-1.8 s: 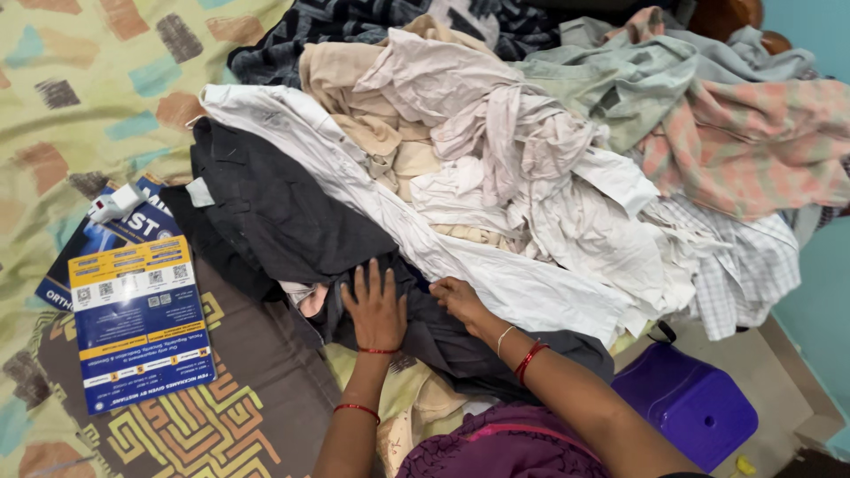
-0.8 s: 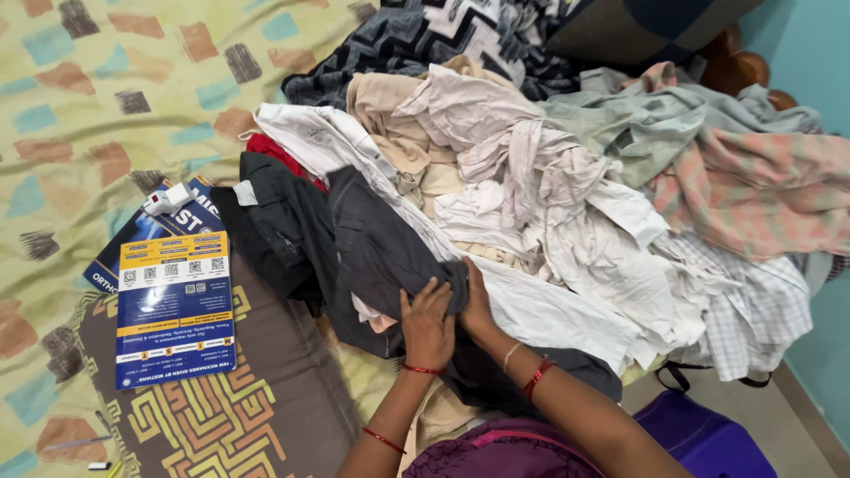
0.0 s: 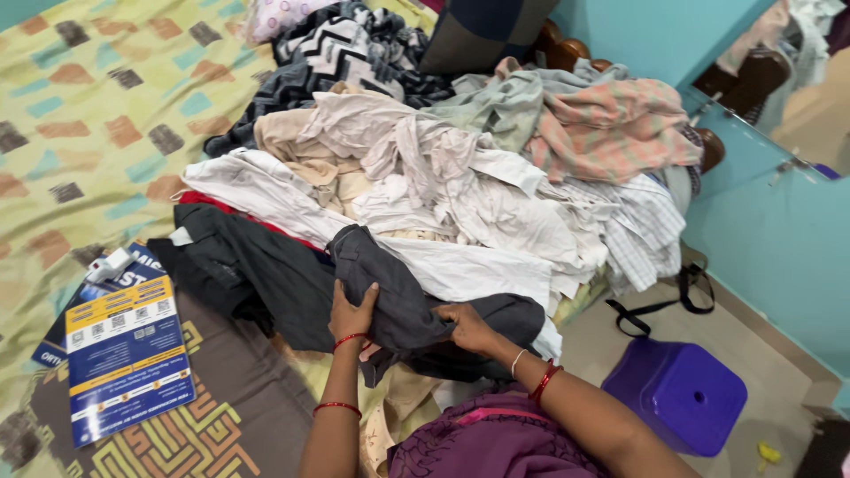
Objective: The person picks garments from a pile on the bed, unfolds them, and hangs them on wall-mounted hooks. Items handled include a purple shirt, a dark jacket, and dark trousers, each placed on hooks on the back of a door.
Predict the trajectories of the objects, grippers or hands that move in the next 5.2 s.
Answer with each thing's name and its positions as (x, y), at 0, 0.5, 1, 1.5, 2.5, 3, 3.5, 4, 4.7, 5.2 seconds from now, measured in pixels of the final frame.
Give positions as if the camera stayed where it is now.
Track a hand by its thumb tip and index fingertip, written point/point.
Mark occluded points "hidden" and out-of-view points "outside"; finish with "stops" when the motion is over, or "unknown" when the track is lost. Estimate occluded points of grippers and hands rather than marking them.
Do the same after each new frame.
dark grey trousers with pink pocket lining: (405, 308) (418, 306) (439, 300) (441, 302) (563, 352) (676, 443) outside outside outside outside
left hand: (376, 287)/(339, 279) (391, 299)/(384, 302) (488, 350)/(482, 348) (484, 315)/(482, 300) (677, 390)/(689, 372) outside outside outside outside outside
right hand: (434, 338)/(426, 320) (457, 357)/(445, 341) (458, 307)/(461, 309) (488, 325)/(484, 307) (709, 429)/(705, 407) outside outside outside outside outside

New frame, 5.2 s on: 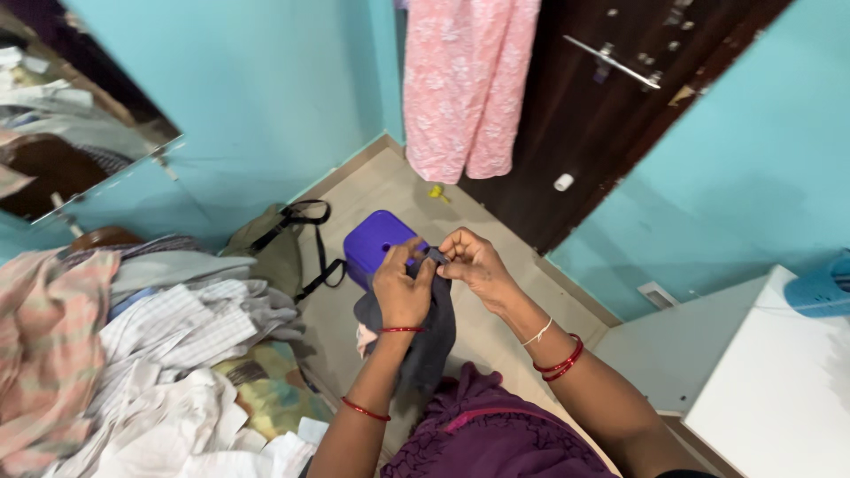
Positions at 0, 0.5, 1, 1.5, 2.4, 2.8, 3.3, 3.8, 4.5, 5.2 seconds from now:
dark grey trousers with pink pocket lining: (428, 335) (339, 344) (316, 298) (287, 240) (205, 168) (192, 162) (186, 155) (205, 139) (241, 39) outside
left hand: (428, 260)/(420, 241) (325, 275)/(327, 259) (282, 234)/(282, 220) (244, 188)/(242, 173) (190, 123)/(186, 106) (175, 120)/(172, 103) (164, 109)/(161, 94) (183, 93)/(183, 81) (243, 6)/outside outside
right hand: (440, 270)/(441, 253) (343, 286)/(342, 271) (299, 241)/(300, 228) (259, 195)/(263, 188) (204, 121)/(203, 120) (197, 116)/(198, 120) (192, 109)/(192, 114) (207, 102)/(208, 103) (251, 0)/(253, 3) outside

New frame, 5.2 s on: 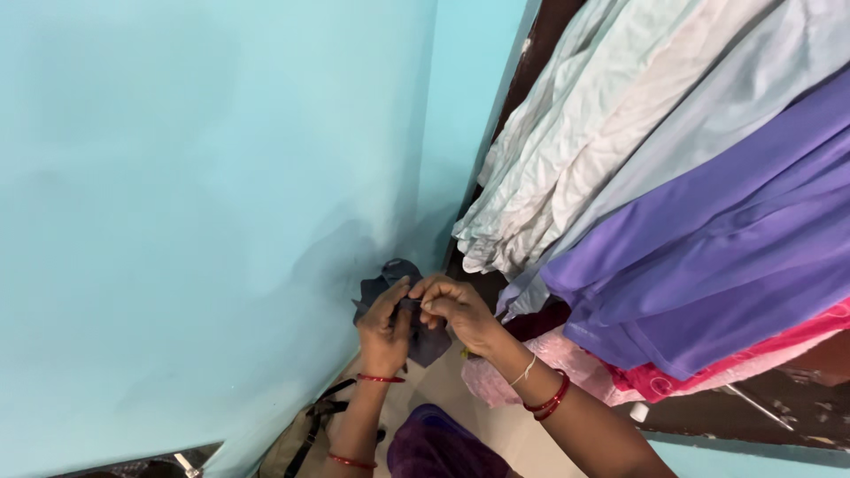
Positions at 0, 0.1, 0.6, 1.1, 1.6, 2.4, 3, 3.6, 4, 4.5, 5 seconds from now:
dark grey trousers with pink pocket lining: (418, 329) (426, 330) (462, 367) (496, 410) (619, 457) outside outside outside outside outside outside
left hand: (404, 309)/(406, 288) (414, 299)/(415, 280) (440, 309)/(439, 281) (520, 327)/(522, 316) (664, 399)/(663, 392) outside outside outside outside outside outside
right hand: (429, 303)/(428, 308) (437, 295)/(435, 299) (465, 314)/(476, 316) (512, 348)/(515, 332) (638, 414)/(643, 410) outside outside outside outside outside outside

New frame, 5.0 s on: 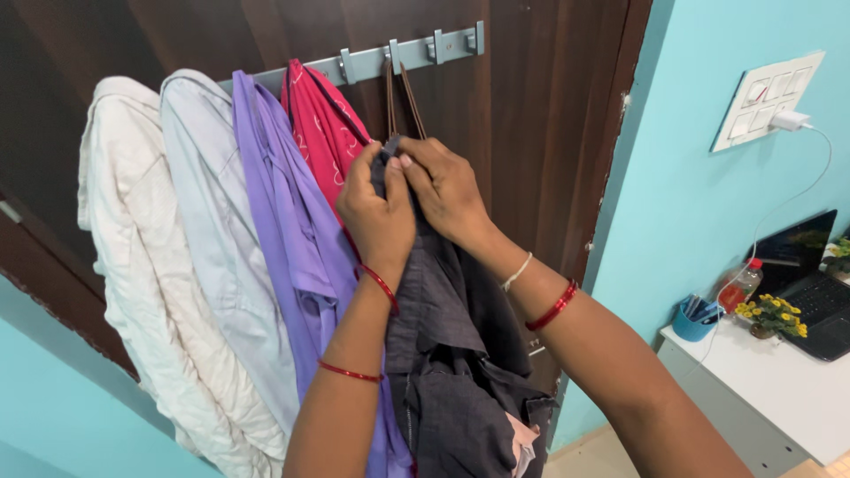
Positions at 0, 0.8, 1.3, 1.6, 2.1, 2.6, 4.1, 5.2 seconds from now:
dark grey trousers with pink pocket lining: (458, 352) (420, 277) (421, 261) (421, 254) (423, 256) (422, 264) (419, 298) (400, 317)
left hand: (393, 161)/(378, 146) (339, 85)/(327, 69) (344, 50)/(336, 33) (339, 51)/(335, 37) (337, 59)/(337, 47) (337, 87)/(335, 66) (361, 169)/(322, 150) (352, 208)/(309, 194)
right hand: (405, 158)/(400, 146) (350, 84)/(349, 70) (357, 53)/(357, 39) (350, 50)/(348, 42) (354, 62)/(363, 71) (345, 81)/(352, 63) (363, 161)/(381, 154) (381, 240)/(384, 229)

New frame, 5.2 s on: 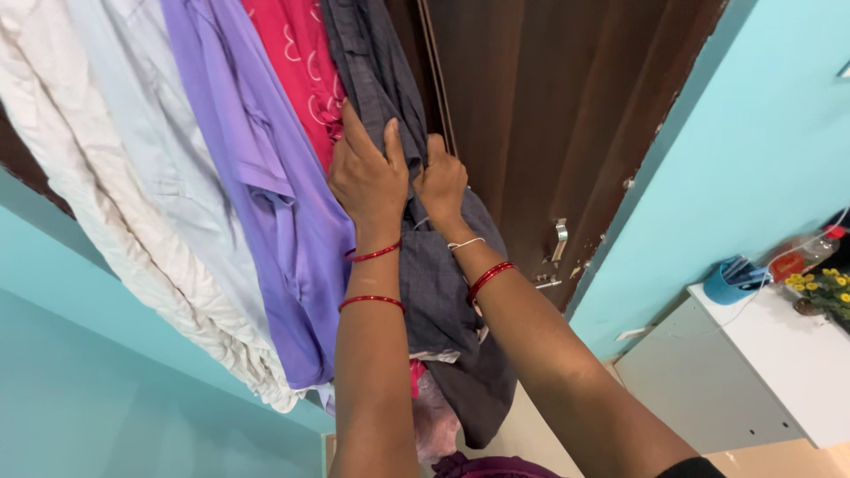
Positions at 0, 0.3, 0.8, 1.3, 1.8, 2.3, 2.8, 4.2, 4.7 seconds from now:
dark grey trousers with pink pocket lining: (432, 252) (429, 256) (419, 231) (412, 236) (416, 242) (430, 241) (445, 235) (416, 330) (416, 330)
left hand: (393, 120)/(343, 97) (405, 173)/(351, 147) (412, 241)/(363, 218) (415, 276)/(383, 253) (420, 310)/(389, 281) (428, 307)/(399, 282) (439, 304)/(417, 282) outside outside
right hand: (424, 160)/(430, 147) (419, 188)/(429, 182) (425, 239)/(442, 251) (434, 274)/(435, 256) (421, 306)/(448, 277) (435, 304)/(451, 276) (436, 305)/(457, 276) outside outside

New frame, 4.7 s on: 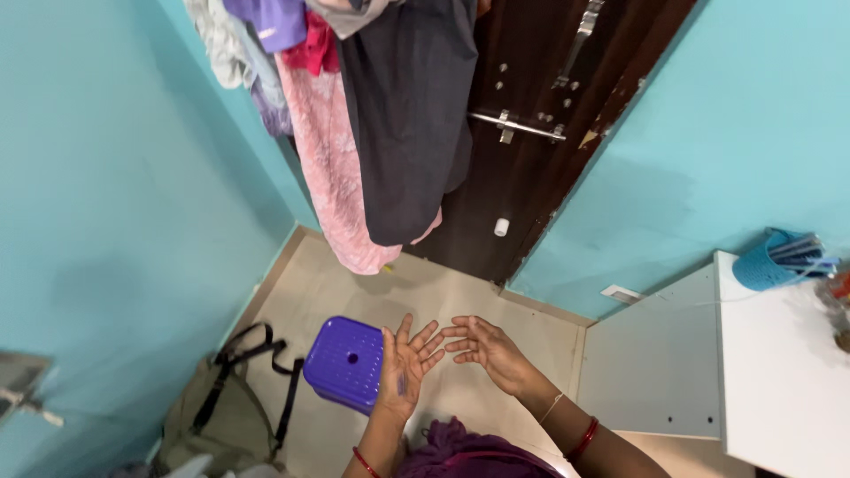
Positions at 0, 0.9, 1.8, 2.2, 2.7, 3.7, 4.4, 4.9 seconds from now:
left hand: (382, 329)/(410, 316) outside outside outside outside outside outside outside
right hand: (473, 316)/(451, 323) (378, 435)/(358, 462) outside outside outside outside outside outside

